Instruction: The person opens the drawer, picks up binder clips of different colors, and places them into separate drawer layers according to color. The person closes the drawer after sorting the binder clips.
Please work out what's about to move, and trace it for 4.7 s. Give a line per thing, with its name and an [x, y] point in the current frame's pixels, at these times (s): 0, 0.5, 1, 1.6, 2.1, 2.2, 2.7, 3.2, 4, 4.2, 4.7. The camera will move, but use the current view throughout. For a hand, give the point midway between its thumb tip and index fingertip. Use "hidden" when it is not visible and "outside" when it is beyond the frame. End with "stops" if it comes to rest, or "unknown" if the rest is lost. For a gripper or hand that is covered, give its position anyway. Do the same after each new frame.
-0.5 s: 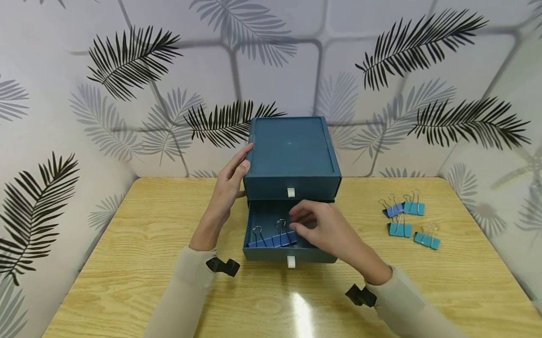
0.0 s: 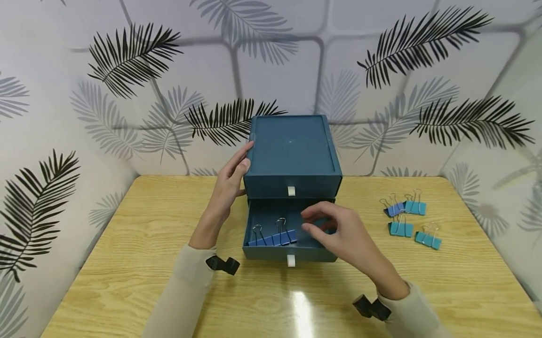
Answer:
right hand: [301, 219] [317, 212] [347, 198] [368, 189] [375, 187] [378, 188] [385, 192] [386, 197] [382, 202] stops

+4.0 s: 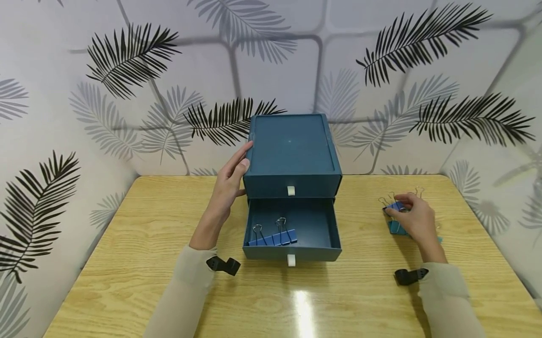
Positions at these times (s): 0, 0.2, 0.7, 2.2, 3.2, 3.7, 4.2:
dark blue binder clip: [394, 207] [394, 208] [392, 209] [406, 200] [400, 195] [390, 196] [378, 198]
right hand: [382, 201] [381, 201] [379, 202] [386, 193] [387, 190] [382, 191] [376, 195]

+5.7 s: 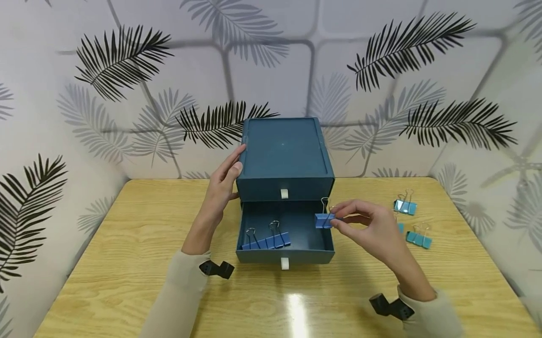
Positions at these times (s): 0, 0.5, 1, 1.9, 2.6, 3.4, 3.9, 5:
dark blue binder clip: [325, 220] [312, 223] [297, 228] [296, 233] [300, 230] stops
right hand: [331, 218] [317, 222] [304, 223] [302, 223] [311, 221] [301, 257] [289, 265] [283, 245]

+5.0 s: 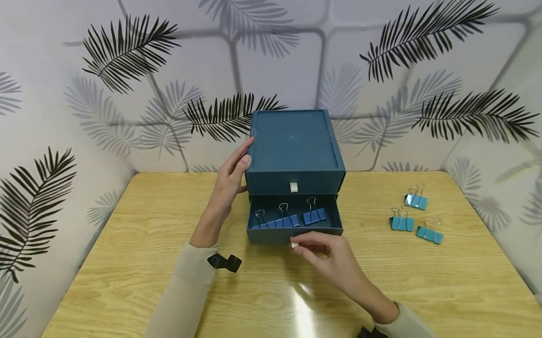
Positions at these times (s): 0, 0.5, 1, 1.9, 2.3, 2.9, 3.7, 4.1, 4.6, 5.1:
blue plastic drawer with white tab: [295, 223] [293, 213] [294, 211] [294, 206] stops
blue plastic drawer with white tab: hidden hidden hidden [291, 221] [291, 221] [292, 221] [292, 223] [292, 229] [292, 236] [292, 241]
right hand: [293, 240] [291, 223] [290, 212] [293, 208] [300, 219] [290, 223] [287, 225] [288, 238] [290, 252] [289, 263]

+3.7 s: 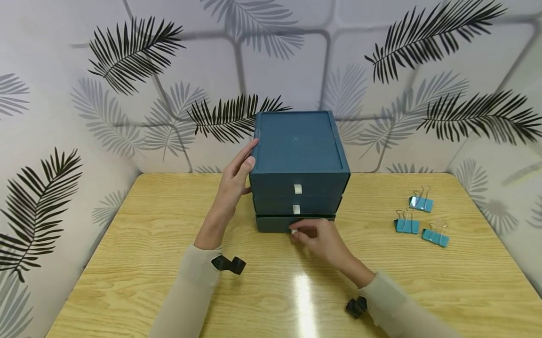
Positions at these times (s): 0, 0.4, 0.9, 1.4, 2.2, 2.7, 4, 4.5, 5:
blue plastic drawer with white tab: [296, 224] [295, 230] [295, 238] [295, 243] stops
right hand: [291, 226] [292, 240] [293, 254] [293, 265] [294, 267] [317, 255] [395, 208] [404, 210] [395, 218]

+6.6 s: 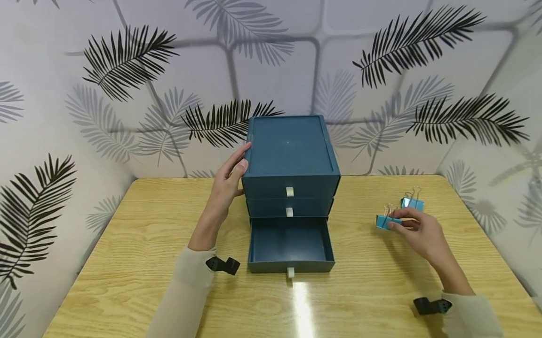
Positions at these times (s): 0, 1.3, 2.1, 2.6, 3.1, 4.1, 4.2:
turquoise binder clip: [388, 223] [365, 226] [339, 236] [316, 239] [292, 241] [266, 251] [266, 251]
right hand: [382, 217] [361, 221] [338, 229] [318, 231] [295, 234] [270, 241] [270, 242]

